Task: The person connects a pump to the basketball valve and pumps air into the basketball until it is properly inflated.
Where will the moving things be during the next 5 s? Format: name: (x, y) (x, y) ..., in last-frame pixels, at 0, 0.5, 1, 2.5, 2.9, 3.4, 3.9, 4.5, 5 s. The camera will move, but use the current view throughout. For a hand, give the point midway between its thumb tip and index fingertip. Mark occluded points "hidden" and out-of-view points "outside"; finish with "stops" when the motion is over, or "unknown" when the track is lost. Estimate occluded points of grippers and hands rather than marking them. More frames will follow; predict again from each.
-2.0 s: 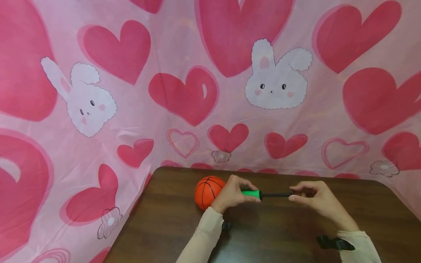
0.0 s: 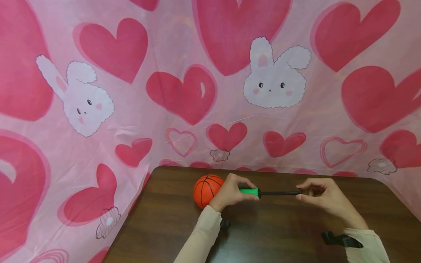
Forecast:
right hand: (300, 196) (291, 195) (270, 198) (299, 193) (297, 192) (280, 194) (266, 196) (268, 196) (283, 197)

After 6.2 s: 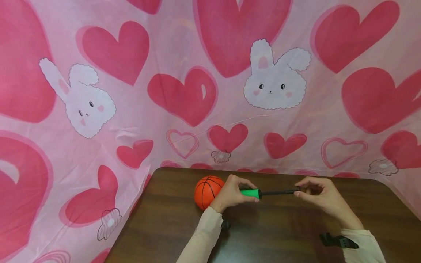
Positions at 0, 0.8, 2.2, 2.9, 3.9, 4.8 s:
right hand: (298, 193) (269, 198) (292, 193) (296, 190) (267, 197) (280, 196)

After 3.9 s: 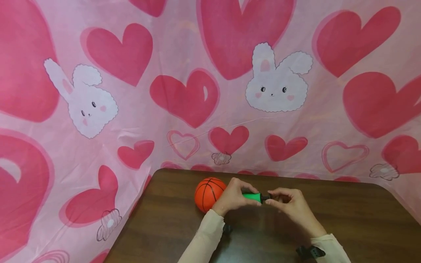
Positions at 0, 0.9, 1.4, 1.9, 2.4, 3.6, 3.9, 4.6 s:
right hand: (268, 199) (281, 199) (299, 194) (295, 193) (271, 197) (271, 200) (284, 197) (297, 193)

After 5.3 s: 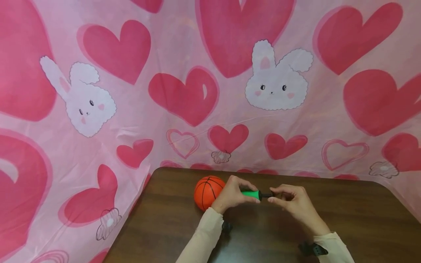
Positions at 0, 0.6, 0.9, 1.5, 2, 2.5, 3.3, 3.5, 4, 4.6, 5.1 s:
right hand: (270, 197) (268, 198) (271, 198) (294, 191) (294, 190) (276, 194) (267, 198) (270, 197) (295, 191) (289, 189) (267, 195)

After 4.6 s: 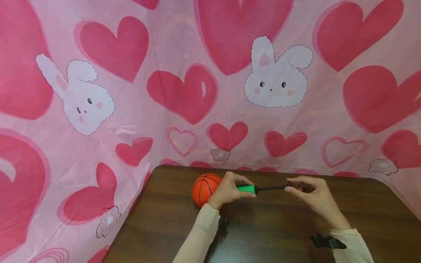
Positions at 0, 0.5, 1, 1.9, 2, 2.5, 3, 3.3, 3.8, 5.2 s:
right hand: (288, 187) (266, 193) (266, 195) (289, 190) (292, 189) (293, 187) (277, 190) (265, 192) (264, 191) (290, 184)

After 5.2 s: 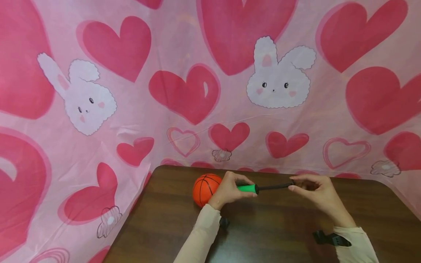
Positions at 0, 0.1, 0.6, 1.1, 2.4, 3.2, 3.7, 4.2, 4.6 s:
green and black hand pump: (252, 188) (252, 189) (252, 189) (247, 186) (246, 184) (243, 187) (242, 190) (239, 189) (236, 188)
left hand: (257, 192) (257, 191) (257, 192) (254, 190) (228, 183) (218, 185) stops
right hand: (292, 186) (290, 186) (277, 187) (259, 187) (265, 184) (261, 187) (256, 184) (232, 185) (222, 188)

